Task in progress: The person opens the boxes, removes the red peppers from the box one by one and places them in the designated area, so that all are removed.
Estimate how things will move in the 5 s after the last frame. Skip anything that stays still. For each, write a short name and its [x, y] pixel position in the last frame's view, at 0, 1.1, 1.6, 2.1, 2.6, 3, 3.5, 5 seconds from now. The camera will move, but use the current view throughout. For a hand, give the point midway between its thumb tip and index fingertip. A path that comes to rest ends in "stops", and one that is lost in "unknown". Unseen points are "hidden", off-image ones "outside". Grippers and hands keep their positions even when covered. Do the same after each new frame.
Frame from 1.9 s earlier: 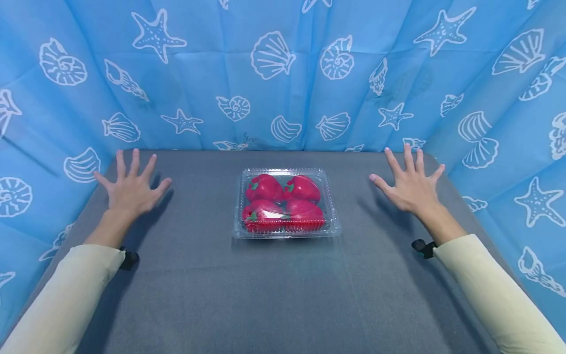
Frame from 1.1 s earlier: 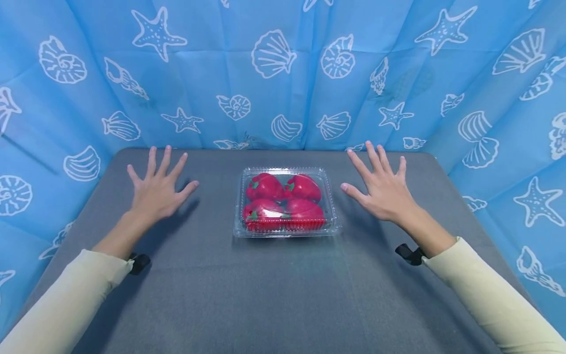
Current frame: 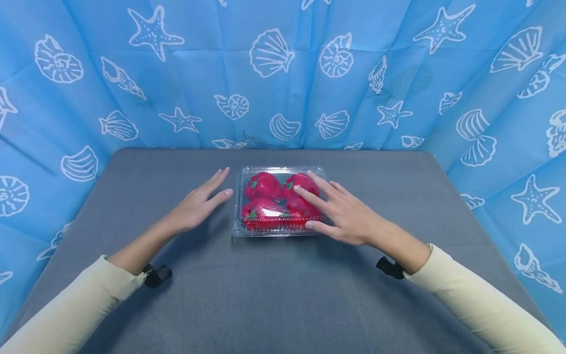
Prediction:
left hand: [234, 178] [236, 198] [237, 206] [238, 216] [239, 215] [240, 216] [241, 216] [246, 217]
right hand: [307, 209] [287, 231] [279, 238] [274, 245] [269, 245] [264, 242] stops

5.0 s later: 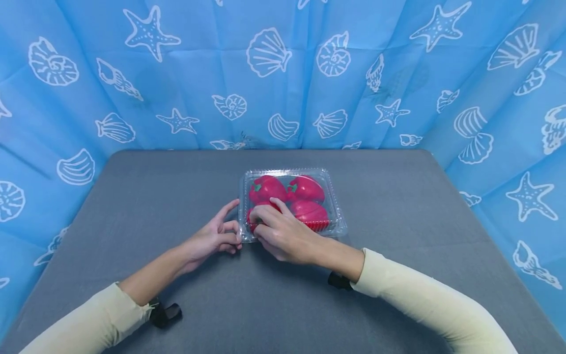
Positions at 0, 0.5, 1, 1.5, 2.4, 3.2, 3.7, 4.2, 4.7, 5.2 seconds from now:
right hand: [263, 243] [260, 239] [260, 243] [263, 242] [306, 237] [323, 232] [328, 232] [328, 231] [332, 231] [339, 216]

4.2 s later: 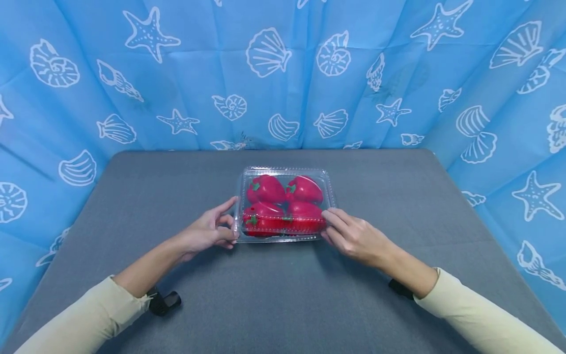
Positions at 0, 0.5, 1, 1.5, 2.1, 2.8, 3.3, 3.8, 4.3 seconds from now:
left hand: [243, 215] [243, 216] [241, 217] [243, 220] [243, 221] [243, 220] [243, 222] [243, 227] [243, 227]
right hand: [329, 232] [332, 232] [339, 216] [345, 167] [352, 136] [340, 128] [335, 139] [328, 156] [326, 164]

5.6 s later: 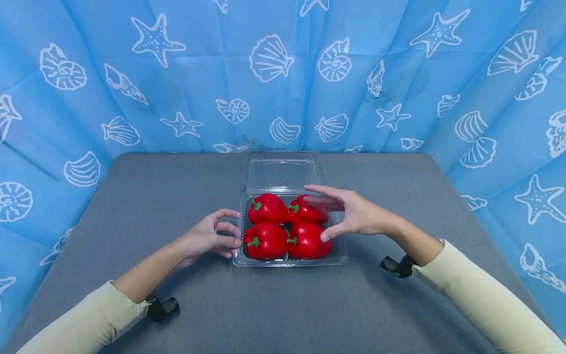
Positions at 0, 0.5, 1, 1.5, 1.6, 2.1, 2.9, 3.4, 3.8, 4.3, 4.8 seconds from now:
red bell pepper: [310, 241] [310, 241] [310, 241] [307, 241] [308, 241] [309, 241] [312, 240] [319, 236] [333, 221] [358, 198] [376, 184]
right hand: [318, 211] [318, 222] [312, 235] [311, 239] unknown

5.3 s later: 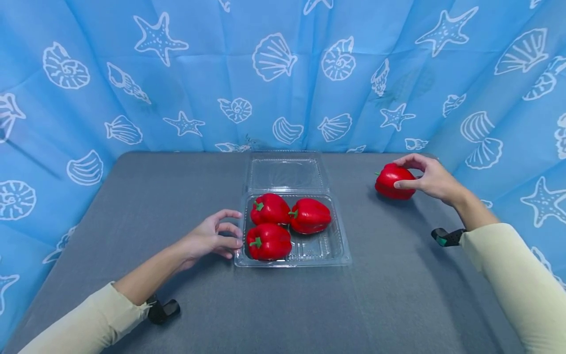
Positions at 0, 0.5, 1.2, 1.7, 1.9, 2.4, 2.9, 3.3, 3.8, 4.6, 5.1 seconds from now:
red bell pepper: [395, 182] [400, 186] [404, 184] [409, 186] stops
right hand: [401, 174] [407, 176] [411, 176] [402, 163] [386, 165] [350, 188] [329, 205] [319, 206] [312, 213] [312, 212] [318, 209]

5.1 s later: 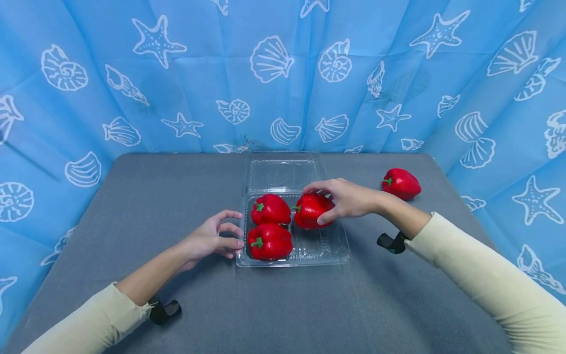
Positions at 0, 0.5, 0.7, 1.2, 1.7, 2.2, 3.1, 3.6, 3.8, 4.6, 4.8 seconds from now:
red bell pepper: [314, 211] [325, 200] [331, 195] [344, 183] [356, 176] [362, 177] stops
right hand: [316, 209] [328, 200] [334, 196] [348, 181] [361, 173] [366, 173] [371, 174] [362, 169] [348, 175] [300, 218] [295, 224]

